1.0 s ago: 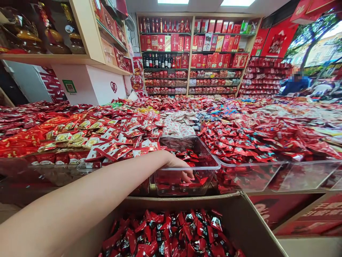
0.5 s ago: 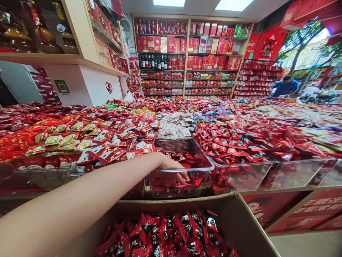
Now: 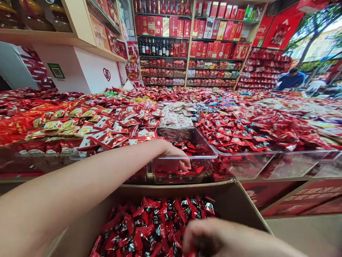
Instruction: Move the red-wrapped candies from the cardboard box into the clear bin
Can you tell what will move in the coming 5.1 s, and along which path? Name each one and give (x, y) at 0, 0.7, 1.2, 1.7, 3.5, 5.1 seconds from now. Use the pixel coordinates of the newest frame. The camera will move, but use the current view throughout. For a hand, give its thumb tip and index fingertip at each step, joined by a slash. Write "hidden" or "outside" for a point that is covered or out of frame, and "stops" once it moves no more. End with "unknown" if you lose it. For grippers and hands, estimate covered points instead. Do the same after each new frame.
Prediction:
left hand: (191, 169)/(183, 173) (189, 169)/(182, 175) (184, 172)/(180, 175) stops

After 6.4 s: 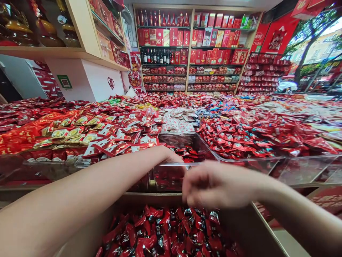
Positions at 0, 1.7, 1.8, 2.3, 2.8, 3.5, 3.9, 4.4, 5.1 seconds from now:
right hand: (189, 196)/(182, 200) outside unknown

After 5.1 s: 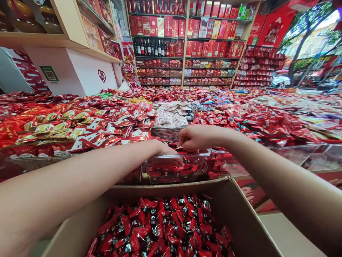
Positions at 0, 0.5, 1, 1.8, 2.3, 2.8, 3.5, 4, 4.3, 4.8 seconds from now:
red-wrapped candy: hidden hidden (171, 226) (194, 134) (176, 151) (176, 152) hidden hidden hidden hidden
left hand: (185, 167)/(175, 174) (179, 173)/(175, 174) (179, 174)/(179, 175) (180, 171)/(179, 174) (180, 174)/(176, 177) (181, 171)/(173, 176) (174, 172)/(170, 176) (177, 170)/(169, 175) (180, 169)/(171, 176) (172, 175)/(168, 175)
right hand: (191, 152)/(184, 154) outside/(171, 242) (180, 229)/(180, 229) (202, 132)/(200, 129) (181, 156)/(180, 156) (185, 166)/(180, 164) (180, 168)/(179, 167) (179, 170)/(180, 167) stops

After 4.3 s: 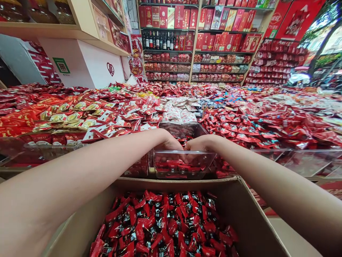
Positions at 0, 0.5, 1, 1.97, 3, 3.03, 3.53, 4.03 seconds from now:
left hand: (188, 165)/(179, 172) (180, 170)/(175, 171) (180, 169)/(177, 165) (178, 169)/(175, 167) (169, 170)/(171, 168) (169, 170)/(170, 168) (176, 168)/(171, 168) unknown

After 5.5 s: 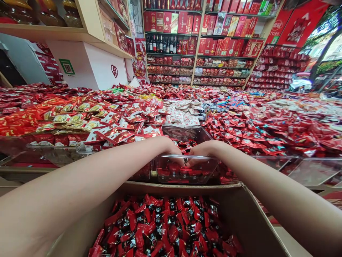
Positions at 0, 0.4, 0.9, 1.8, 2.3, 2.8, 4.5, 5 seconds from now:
red-wrapped candy: hidden hidden hidden hidden hidden (199, 224) hidden (203, 129)
right hand: (190, 170)/(194, 169) (191, 170)/(190, 168) (191, 169)/(190, 168) (189, 144)/(187, 146) (200, 249)/(191, 232) (205, 228)/(205, 231) unknown

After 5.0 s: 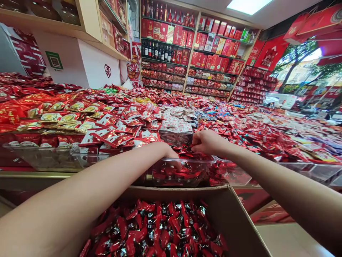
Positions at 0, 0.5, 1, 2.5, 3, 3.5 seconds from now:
red-wrapped candy: (198, 136) (189, 152) (186, 152) hidden hidden hidden
left hand: (182, 175)/(174, 177) (182, 176)/(175, 178) (182, 176)/(174, 178) (180, 172)/(178, 170) (183, 177)/(176, 179) (182, 175)/(174, 178)
right hand: (194, 150)/(195, 149) (192, 155)/(191, 153) (189, 150)/(183, 148) (189, 157)/(186, 156) (193, 163)/(189, 165) (191, 158)/(188, 159)

